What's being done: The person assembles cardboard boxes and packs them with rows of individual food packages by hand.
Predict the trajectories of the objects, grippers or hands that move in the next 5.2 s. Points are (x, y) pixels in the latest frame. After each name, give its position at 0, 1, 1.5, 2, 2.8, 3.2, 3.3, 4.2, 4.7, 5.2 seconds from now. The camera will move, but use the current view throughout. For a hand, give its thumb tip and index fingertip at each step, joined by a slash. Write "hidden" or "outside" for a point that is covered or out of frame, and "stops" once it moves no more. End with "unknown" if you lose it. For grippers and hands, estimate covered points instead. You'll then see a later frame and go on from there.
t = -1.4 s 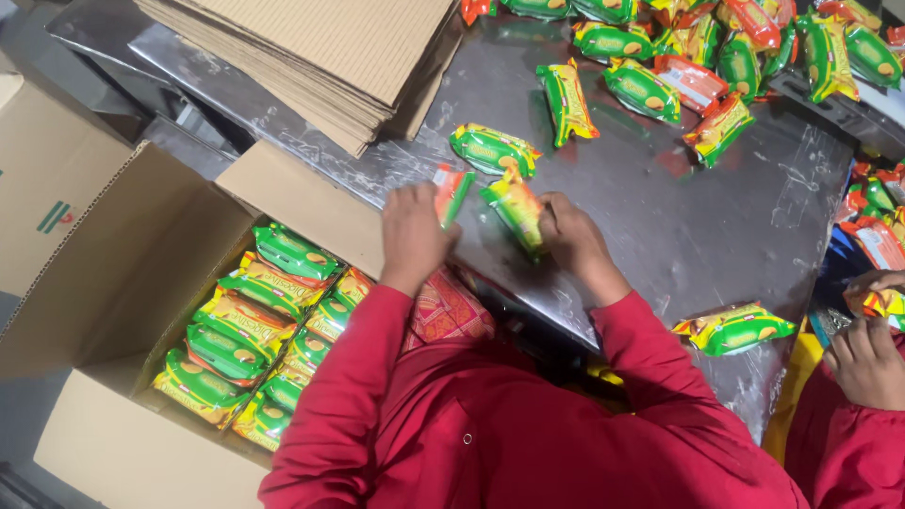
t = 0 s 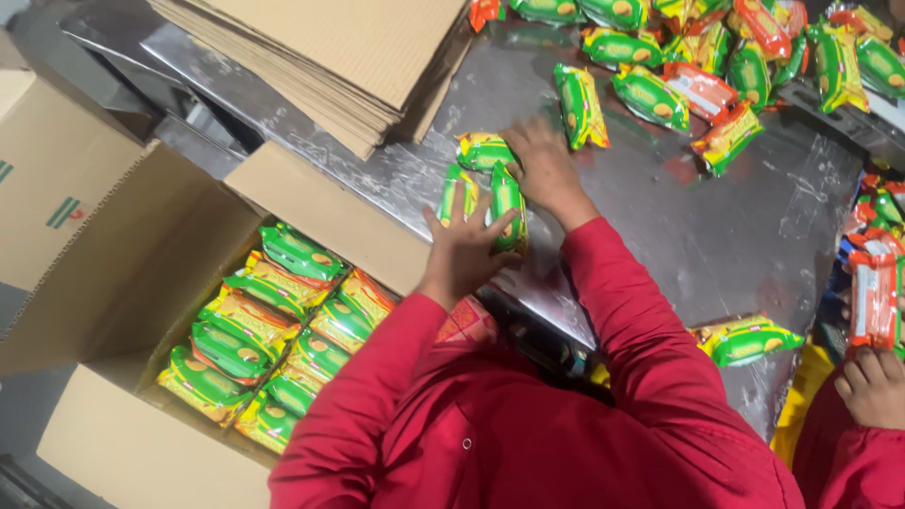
green, yellow and orange biscuit pack: (508, 206) (487, 196) (486, 199) (494, 200) (493, 197) (501, 208) (496, 202) stops
green and yellow biscuit pack: (491, 151) (525, 201) (531, 205) (527, 208) (539, 212) stops
green and yellow biscuit pack: (581, 106) (581, 106) (578, 130) (562, 214) (585, 222) stops
green, yellow and orange biscuit pack: (651, 98) (651, 98) (651, 98) (651, 98) (630, 133) (560, 192) (544, 201) (525, 230) (504, 242) (553, 201)
left hand: (521, 262)/(515, 205) (507, 257)/(503, 205) (503, 258)/(499, 206) (507, 261)/(506, 208) (502, 259)/(504, 205) (517, 239)/(510, 196) (517, 230)/(515, 192) (499, 258)/(510, 245) (475, 234)/(479, 233) (512, 272)/(505, 259)
right hand: (511, 163)/(509, 124) (531, 209)/(542, 183) (582, 160)/(600, 125) (560, 208)/(569, 186) (628, 154)/(663, 110) (573, 219)/(591, 185) (614, 287)/(611, 258) (728, 389)/(707, 361) (738, 386)/(707, 358) (724, 393)/(703, 359)

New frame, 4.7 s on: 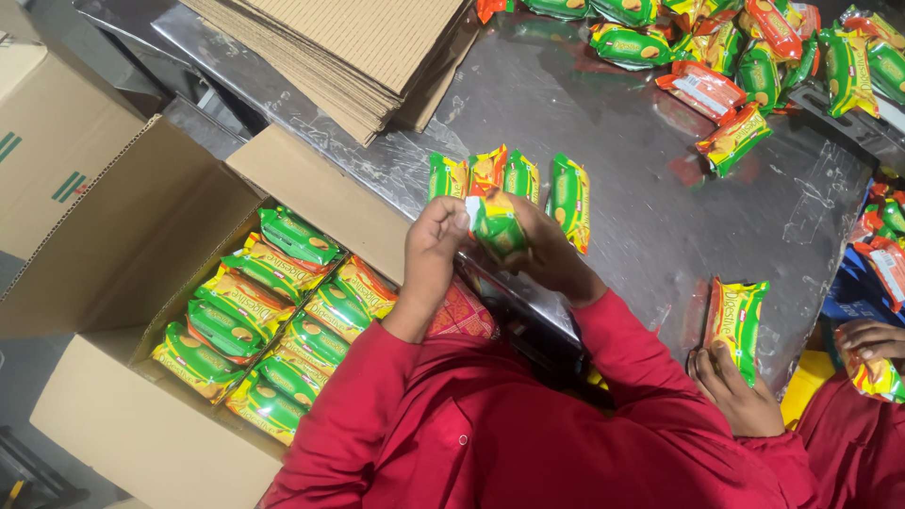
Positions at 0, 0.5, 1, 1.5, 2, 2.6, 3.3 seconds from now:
green and yellow biscuit pack: (447, 185) (447, 185) (447, 185) (447, 185) (449, 170) (438, 165) (453, 152)
green and yellow biscuit pack: (568, 202) (568, 202) (568, 202) (568, 202) (568, 202) (558, 186) (563, 179)
green, yellow and orange biscuit pack: (496, 225) (546, 183) (523, 191) (571, 159) (608, 165) (590, 178) (590, 173)
left hand: (466, 215)/(471, 214) (501, 253)/(495, 240) (493, 249)/(497, 248) (499, 246)/(499, 239) (508, 215)/(499, 159) (501, 217)/(496, 158) (501, 242)/(511, 143)
right hand: (729, 375)/(700, 346) (715, 381)/(695, 347) (709, 384)/(692, 349) (724, 366)/(711, 343) (615, 191)/(636, 156) (547, 206)/(572, 152) (543, 247)/(553, 161)

